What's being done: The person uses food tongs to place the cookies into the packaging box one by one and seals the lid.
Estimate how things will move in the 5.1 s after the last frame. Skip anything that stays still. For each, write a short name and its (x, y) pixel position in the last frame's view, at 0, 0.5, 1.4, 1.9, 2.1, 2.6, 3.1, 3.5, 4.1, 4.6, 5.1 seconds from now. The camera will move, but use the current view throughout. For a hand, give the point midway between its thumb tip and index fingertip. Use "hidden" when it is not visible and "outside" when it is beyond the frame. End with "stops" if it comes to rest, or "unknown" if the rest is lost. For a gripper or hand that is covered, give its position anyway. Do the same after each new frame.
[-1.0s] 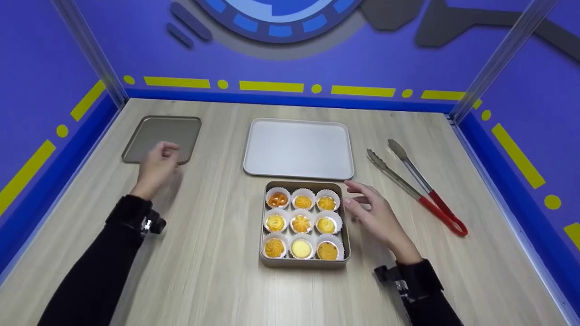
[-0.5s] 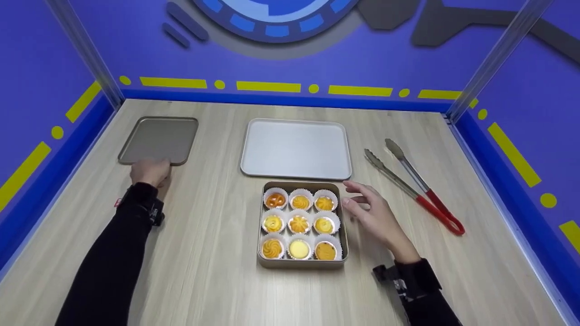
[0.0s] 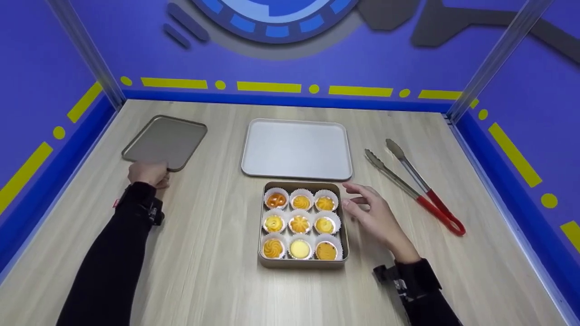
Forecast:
square gold metal tin lid: (166, 143) (196, 137) (258, 125) (302, 148) (305, 150) (306, 148) (308, 143) (312, 147) (318, 179) (312, 194) (307, 207)
right hand: (346, 196) (346, 197) (354, 165) (346, 166) (347, 170) (347, 169) (345, 170) (347, 170) (344, 166) (337, 172) (332, 177)

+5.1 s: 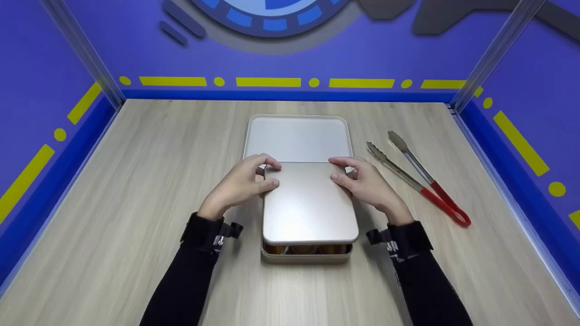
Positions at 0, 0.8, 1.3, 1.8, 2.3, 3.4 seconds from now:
square gold metal tin lid: (309, 202) (308, 210) stops
left hand: (283, 179) (285, 187) (285, 190) (286, 190) stops
right hand: (334, 172) (330, 180) (328, 183) (327, 183) (327, 186) (326, 188)

